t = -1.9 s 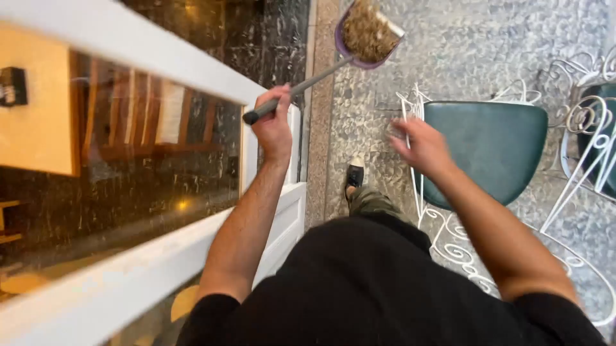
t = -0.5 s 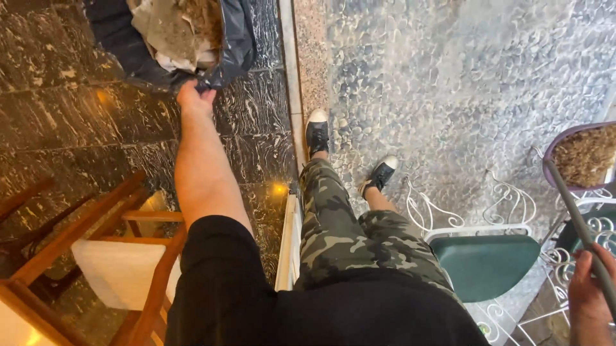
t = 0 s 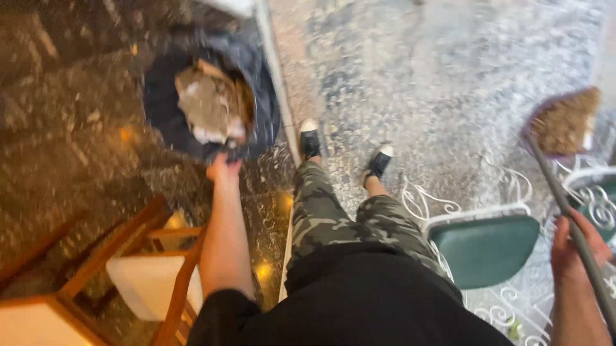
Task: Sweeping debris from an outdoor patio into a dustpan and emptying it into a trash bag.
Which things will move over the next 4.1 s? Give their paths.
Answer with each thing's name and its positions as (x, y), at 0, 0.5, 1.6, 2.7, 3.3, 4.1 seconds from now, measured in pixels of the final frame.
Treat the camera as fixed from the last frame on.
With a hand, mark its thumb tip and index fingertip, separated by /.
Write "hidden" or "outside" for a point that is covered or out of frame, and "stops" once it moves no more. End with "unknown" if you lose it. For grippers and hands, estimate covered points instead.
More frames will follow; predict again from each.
purple long-handled dustpan: (561, 125) (608, 130) (442, 87) (463, 88) (474, 143) (414, 343)
green trash bin with black bag: (210, 98) (358, 81) (390, 58) stops
left hand: (227, 154)/(217, 155) (331, 127)/(321, 119) (491, 151)/(497, 149) (497, 177)/(505, 175) (459, 211)/(474, 209) (456, 311)/(469, 314)
right hand: (566, 218)/(569, 207) (615, 272)/outside (552, 202)/(545, 190) (525, 216)/(520, 203) (533, 279)/(531, 265) (407, 340)/(394, 339)

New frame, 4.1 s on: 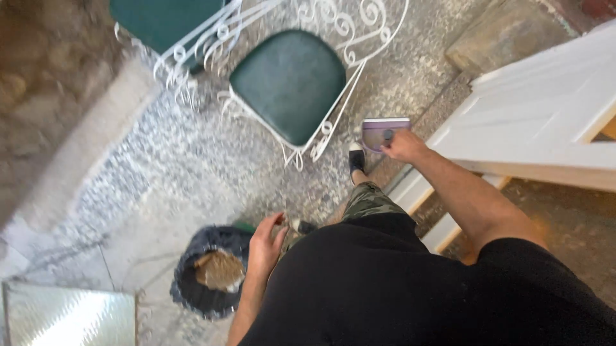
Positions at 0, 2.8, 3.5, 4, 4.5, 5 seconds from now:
purple long-handled dustpan: (383, 132) outside outside outside outside outside
left hand: (286, 229)/(282, 213) outside outside outside outside outside

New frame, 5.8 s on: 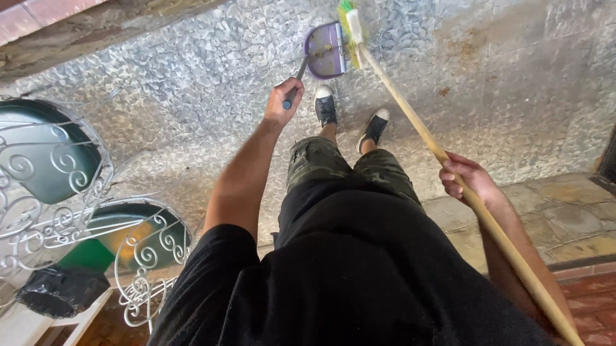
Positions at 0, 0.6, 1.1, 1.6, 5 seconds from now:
purple long-handled dustpan: (324, 51) (317, 62) (286, 175) (257, 294) hidden
green broom with wooden handle: (448, 165) (473, 166) (465, 148) (341, 170) (342, 311)
left hand: (303, 91)/(303, 91) (284, 108)/(287, 109) (257, 251)/(262, 251) (285, 335)/(287, 331) unknown
right hand: (446, 163)/(437, 153) (475, 181)/(471, 165) (467, 159)/(461, 135) (378, 176)/(371, 165) (336, 311)/(335, 302)

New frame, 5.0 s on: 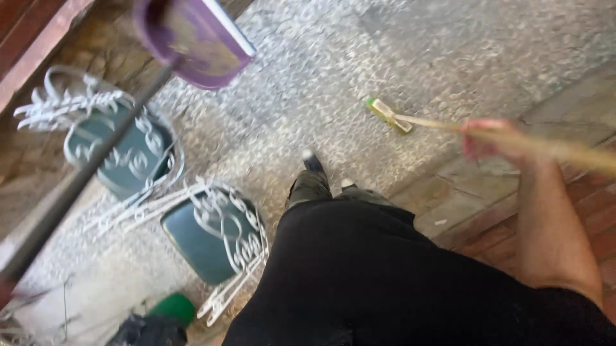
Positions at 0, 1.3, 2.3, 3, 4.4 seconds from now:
green broom with wooden handle: (476, 133) outside outside outside outside
right hand: (466, 133)/(458, 133) outside outside outside outside

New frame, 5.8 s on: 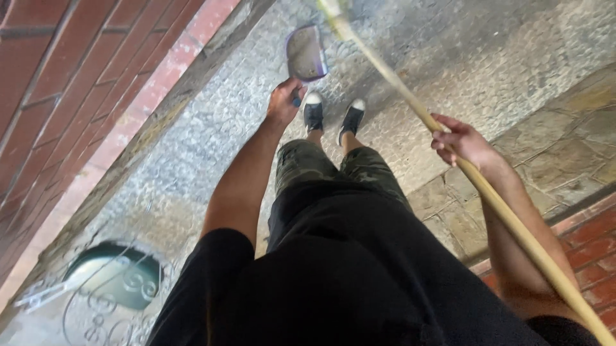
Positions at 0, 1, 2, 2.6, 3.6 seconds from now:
purple long-handled dustpan: (305, 54) (267, 71) (334, 69) (324, 112) (333, 72)
green broom with wooden handle: (448, 144) (404, 134) (420, 195) (413, 238) (492, 149)
left hand: (304, 88)/(301, 88) (258, 107)/(259, 109) (293, 94)/(291, 95) (276, 104)/(274, 108) (473, 123)/(508, 115)
right hand: (434, 135)/(430, 116) (377, 123)/(371, 105) (412, 176)/(413, 163) (405, 225)/(403, 203) (482, 171)/(492, 152)

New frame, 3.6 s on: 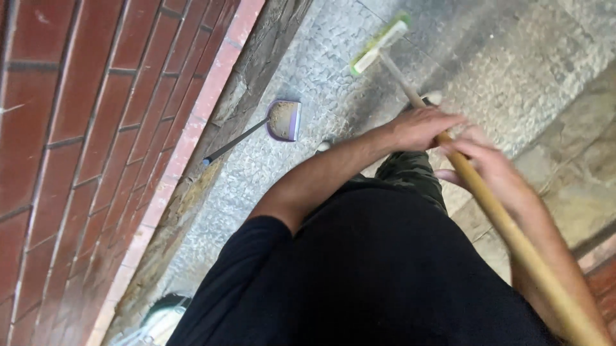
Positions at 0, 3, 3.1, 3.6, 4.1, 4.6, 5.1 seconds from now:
green broom with wooden handle: (452, 154) outside outside outside outside outside outside
left hand: (436, 133)/(462, 119) outside outside outside outside outside outside
right hand: (442, 177)/(442, 157) outside outside outside outside outside outside

